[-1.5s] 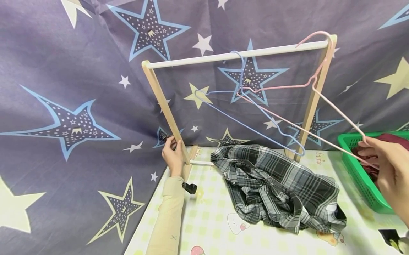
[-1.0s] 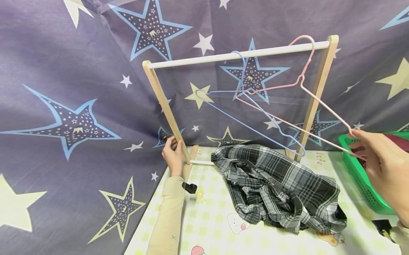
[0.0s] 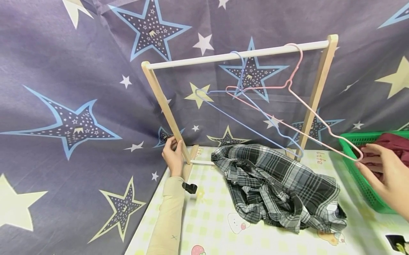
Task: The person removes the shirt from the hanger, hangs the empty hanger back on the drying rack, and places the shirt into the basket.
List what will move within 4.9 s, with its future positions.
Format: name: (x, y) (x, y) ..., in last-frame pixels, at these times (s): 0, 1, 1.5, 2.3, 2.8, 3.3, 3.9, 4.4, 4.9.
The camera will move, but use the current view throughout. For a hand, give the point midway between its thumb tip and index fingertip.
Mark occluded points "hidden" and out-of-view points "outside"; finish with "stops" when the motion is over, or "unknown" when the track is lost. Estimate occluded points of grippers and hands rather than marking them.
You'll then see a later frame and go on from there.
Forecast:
black and grey plaid shirt: (278, 187) (278, 187) (281, 188) (298, 195) (283, 191) (275, 187) (276, 189) (278, 189) (280, 191)
right hand: (354, 151) (308, 184) (314, 187) (336, 181) (299, 167) (269, 170) (262, 178) (257, 186) (257, 191)

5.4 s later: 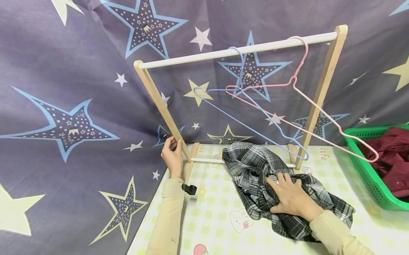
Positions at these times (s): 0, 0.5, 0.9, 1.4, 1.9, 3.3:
black and grey plaid shirt: (282, 191) (282, 192) (282, 191) (289, 187) (304, 183) (345, 174)
right hand: (260, 192) (262, 194) (267, 193) (275, 186) (290, 182) (342, 172)

